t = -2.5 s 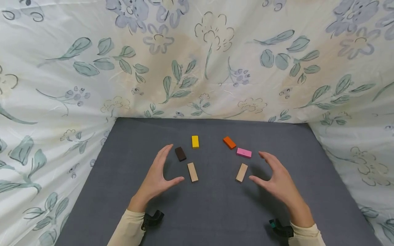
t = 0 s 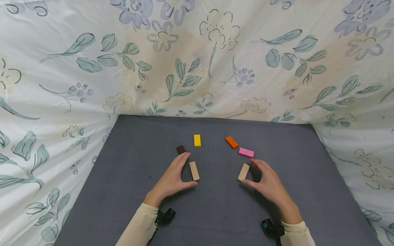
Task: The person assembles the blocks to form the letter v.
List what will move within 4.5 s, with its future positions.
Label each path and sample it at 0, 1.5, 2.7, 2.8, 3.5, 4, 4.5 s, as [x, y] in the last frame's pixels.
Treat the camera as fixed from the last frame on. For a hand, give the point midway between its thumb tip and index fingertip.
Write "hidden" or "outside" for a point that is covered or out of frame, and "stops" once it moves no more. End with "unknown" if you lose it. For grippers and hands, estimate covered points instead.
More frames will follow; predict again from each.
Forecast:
plain wooden block: [195, 171] [194, 170] [195, 170] [195, 170] [199, 171] [202, 172] [204, 173]
plain wooden block: [244, 172] [244, 172] [242, 171] [242, 171] [238, 171] [234, 171] [229, 172]
left hand: [195, 169] [197, 171] [197, 171] [197, 171] [201, 172] [204, 173] [206, 174]
right hand: [248, 171] [246, 173] [244, 172] [244, 172] [240, 173] [237, 173] [232, 174]

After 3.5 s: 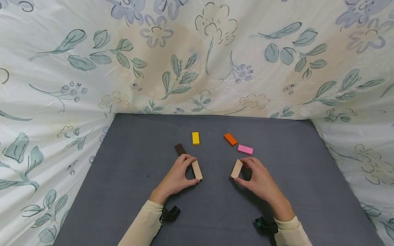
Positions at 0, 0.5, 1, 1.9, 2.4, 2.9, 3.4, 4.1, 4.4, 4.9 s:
plain wooden block: [197, 169] [200, 171] [202, 172] [206, 172] [206, 172] [207, 172] [207, 172] [207, 172] [205, 169] [205, 169]
plain wooden block: [236, 169] [233, 169] [228, 170] [221, 170] stops
left hand: [199, 171] [202, 171] [205, 172] [209, 172] [210, 173] [210, 173] [210, 173] [210, 172] [213, 174] [223, 190]
right hand: [239, 171] [236, 170] [231, 172] [224, 173] [221, 174] [220, 175] [220, 175] [220, 174] [223, 173] [234, 169]

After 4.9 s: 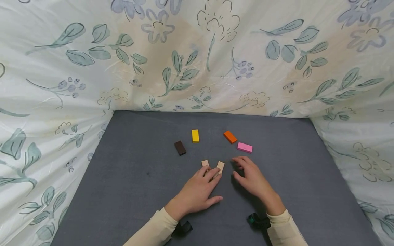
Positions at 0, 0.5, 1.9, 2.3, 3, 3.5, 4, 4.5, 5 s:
pink block: [244, 147] [244, 147] [242, 146] [242, 146] [242, 146] [239, 148] [236, 149] [233, 150] [229, 152]
right hand: [234, 166] [242, 162] [245, 150] [245, 149] [245, 148] [243, 149] [240, 151] [237, 151] [234, 153]

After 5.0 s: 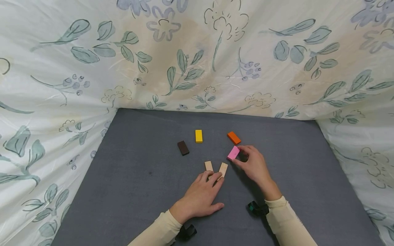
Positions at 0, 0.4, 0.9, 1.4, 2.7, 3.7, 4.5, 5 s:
right hand: [238, 154] [235, 155] [233, 156] [231, 158] [233, 158] [235, 157] [241, 150] [245, 144]

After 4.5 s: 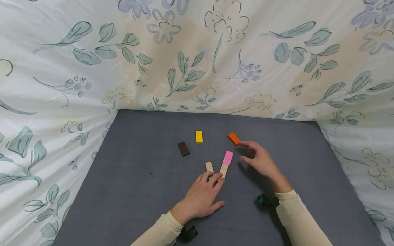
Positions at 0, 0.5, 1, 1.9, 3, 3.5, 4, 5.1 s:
right hand: [241, 151] [245, 145] [244, 144] [240, 146] [238, 139] stops

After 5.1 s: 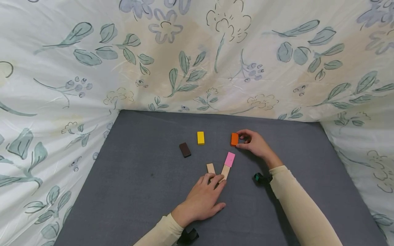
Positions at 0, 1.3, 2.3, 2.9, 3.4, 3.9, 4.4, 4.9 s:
right hand: [239, 140] [239, 144] [239, 147] [238, 147] [238, 148] [239, 147] [239, 146] [242, 145]

